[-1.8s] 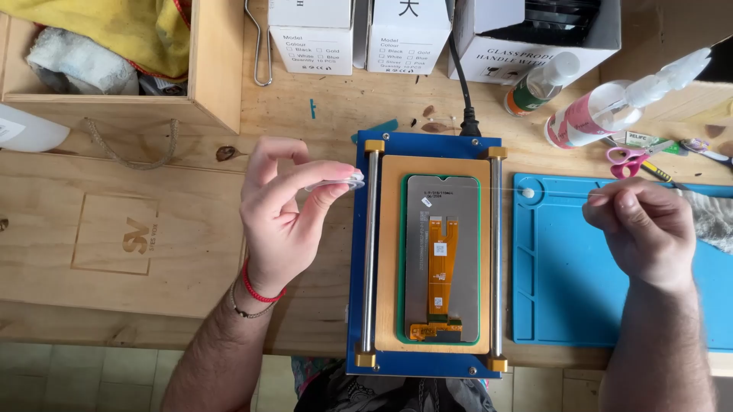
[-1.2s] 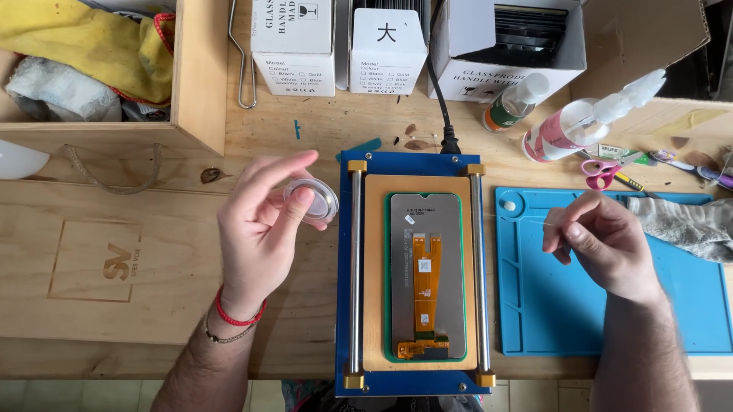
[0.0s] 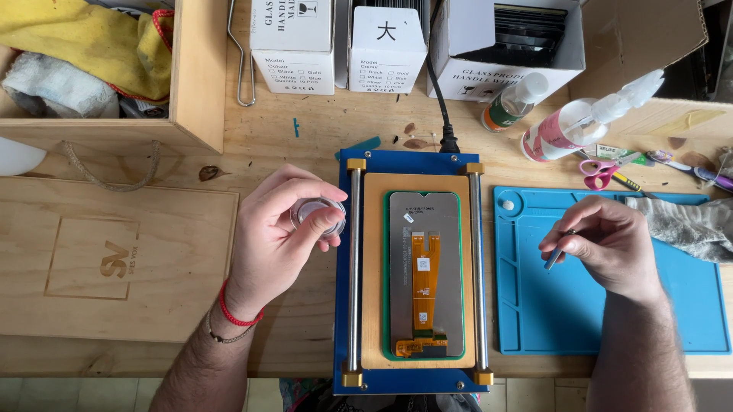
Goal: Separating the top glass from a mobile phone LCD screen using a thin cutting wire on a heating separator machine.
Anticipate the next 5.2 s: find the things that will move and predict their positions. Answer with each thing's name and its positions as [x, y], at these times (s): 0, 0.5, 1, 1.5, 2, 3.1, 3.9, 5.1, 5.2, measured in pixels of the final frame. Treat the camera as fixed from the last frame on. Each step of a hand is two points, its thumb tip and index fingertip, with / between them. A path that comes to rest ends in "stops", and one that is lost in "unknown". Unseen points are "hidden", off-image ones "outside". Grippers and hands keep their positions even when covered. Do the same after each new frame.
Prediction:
small round spool of cutting wire: [318, 217] [311, 212] [324, 225] [321, 221] [305, 209] [295, 216] [303, 212] [295, 221] [295, 213]
small metal rod wire handle: [555, 255] [563, 247] [564, 247] [564, 245] [560, 233] hidden hidden hidden hidden
left hand: [338, 207]/[341, 205] [335, 210]/[335, 200] [334, 209]/[341, 198] [335, 211]/[339, 205] [315, 195]/[323, 204] [335, 207]/[328, 205] [338, 199]/[333, 203] [331, 206]/[323, 215] [331, 196]/[321, 210]
right hand: [566, 246]/[563, 231] [573, 223]/[575, 225] [574, 223]/[576, 225] [575, 219]/[578, 221] [575, 208]/[574, 212] [612, 244]/[613, 272] [621, 279]/[614, 279] [567, 215]/[578, 226] [565, 215]/[575, 224]

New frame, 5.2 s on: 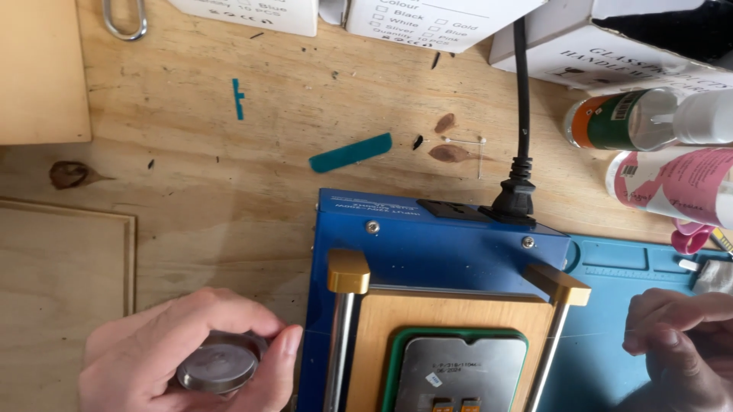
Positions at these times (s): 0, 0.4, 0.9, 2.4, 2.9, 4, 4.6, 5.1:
small round spool of cutting wire: [219, 365] [229, 366] [215, 366] [223, 388] [232, 384] [225, 404] outside [236, 396]
small metal rod wire handle: hidden hidden [620, 379] [624, 383] hidden [590, 397] [540, 390] outside
left hand: [297, 307]/[276, 339] [304, 324]/[282, 358] [287, 314]/[270, 346] [294, 356]/[260, 393] [308, 355]/[274, 390] [250, 377]/[272, 371] [216, 407]/[241, 397] [247, 363]/[266, 360]
right hand: [664, 326]/[665, 329] [633, 329]/[650, 344] [592, 341]/[617, 355] [595, 351]/[620, 365] [572, 364]/[598, 375] [606, 370]/[596, 373] [551, 370]/[542, 366] [566, 396]/[560, 403]

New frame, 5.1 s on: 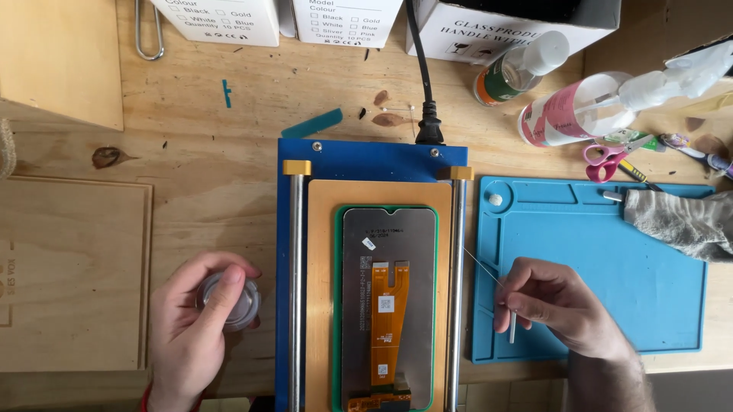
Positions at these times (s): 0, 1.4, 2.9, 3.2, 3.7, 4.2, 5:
small round spool of cutting wire: [229, 301] [219, 324] [234, 301] [237, 299] [228, 327] [201, 361] [222, 329]
small metal rod wire handle: [513, 325] [525, 300] [534, 351] [537, 340] [530, 310] [510, 300] [524, 336]
left hand: [237, 270]/[253, 279] [233, 291]/[254, 308] [251, 266]/[267, 289] [254, 260]/[268, 287] [242, 291]/[261, 311] [214, 324]/[233, 344] [237, 292]/[255, 315]
right hand: [510, 298]/[510, 309] [531, 273]/[524, 280] [534, 324]/[530, 335] [541, 314]/[531, 321] [537, 284]/[528, 289] [516, 274]/[507, 280] [524, 307]/[525, 319]

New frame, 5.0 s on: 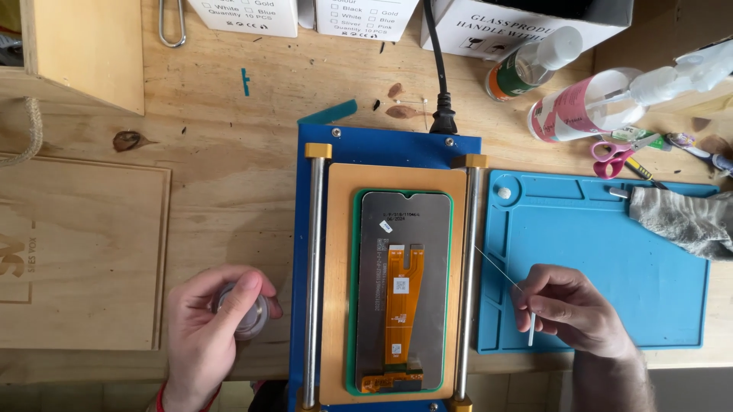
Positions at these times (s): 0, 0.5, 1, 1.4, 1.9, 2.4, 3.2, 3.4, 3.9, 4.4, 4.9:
small round spool of cutting wire: [240, 310] [251, 284] [250, 278] [237, 305] [200, 342] [204, 334] [247, 293] [252, 288] [252, 304] [216, 341] [190, 353]
small metal rod wire handle: [531, 327] [544, 344] [551, 322] [543, 310] [522, 296] [526, 310] [553, 348] [556, 351] [560, 322] [538, 301] [524, 306]
left hand: [256, 275]/[272, 299] [273, 259]/[280, 271] [259, 243]/[274, 260] [244, 272]/[264, 284] [207, 306]/[227, 319] [211, 298]/[230, 312] [263, 261]/[277, 280] [269, 258]/[281, 275] [264, 273]/[279, 287] [227, 306]/[248, 322] [196, 320]/[220, 329]
right hand: [532, 299]/[533, 311] [545, 318]/[543, 328] [563, 297]/[552, 302] [551, 284]/[541, 289] [524, 270]/[515, 276] [526, 282]/[524, 293] [555, 319]/[549, 331] [559, 321]/[554, 334] [571, 295]/[561, 302] [543, 272]/[537, 277] [524, 278]/[523, 287]

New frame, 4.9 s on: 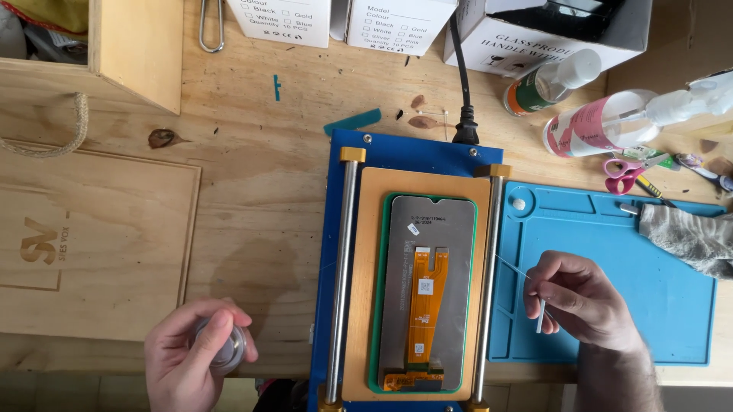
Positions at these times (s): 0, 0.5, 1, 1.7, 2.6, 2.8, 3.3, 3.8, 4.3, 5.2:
small round spool of cutting wire: [218, 346] [239, 320] [278, 288] [272, 300] [205, 353] [195, 364] [193, 363] [227, 342] [261, 315] [238, 347]
small metal rod wire handle: [541, 315] [552, 342] [565, 366] [561, 345] [527, 316] [523, 314] [524, 317] [542, 337] [559, 357] [548, 339]
left hand: [225, 313]/[246, 324] [247, 291]/[264, 301] [292, 257]/[304, 276] [284, 269]/[296, 285] [212, 321]/[230, 331] [204, 330]/[220, 340] [200, 333]/[218, 341] [235, 313]/[252, 319] [275, 285]/[286, 300] [247, 316]/[264, 327]
right hand: [541, 287]/[539, 295] [549, 312]/[546, 323] [564, 336]/[558, 346] [568, 317]/[560, 324] [528, 288]/[522, 295] [522, 286]/[518, 293] [521, 289]/[518, 298] [541, 309]/[539, 319] [562, 328]/[555, 338] [552, 309]/[544, 317]

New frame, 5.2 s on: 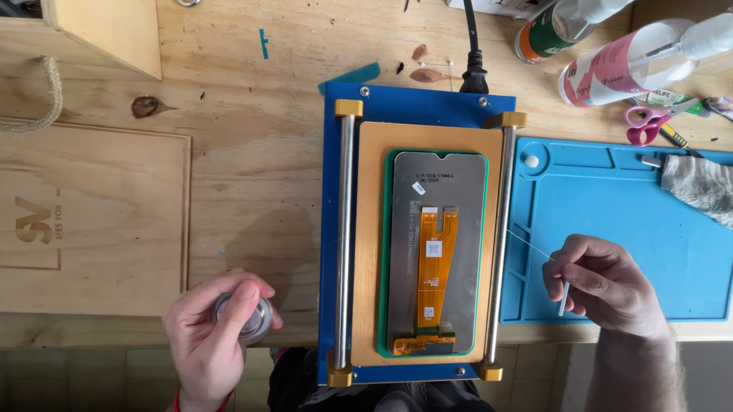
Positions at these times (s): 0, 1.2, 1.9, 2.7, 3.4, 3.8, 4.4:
small round spool of cutting wire: [243, 316] [191, 335] [259, 289] [263, 304] [199, 359] [202, 343] [245, 320]
small metal rod wire handle: [564, 298] [544, 283] [572, 331] [577, 321] [544, 293] [535, 302] [560, 343]
left hand: [250, 285]/[268, 296] [194, 302]/[215, 311] [272, 259]/[285, 274] [272, 274]/[290, 289] [208, 329]/[228, 338] [207, 315]/[225, 322] [254, 287]/[268, 304]
right hand: [569, 267]/[559, 276] [540, 253]/[534, 263] [571, 300]/[569, 314] [582, 289]/[576, 301] [537, 262]/[537, 273] [529, 272]/[524, 280] [555, 313]/[548, 323]

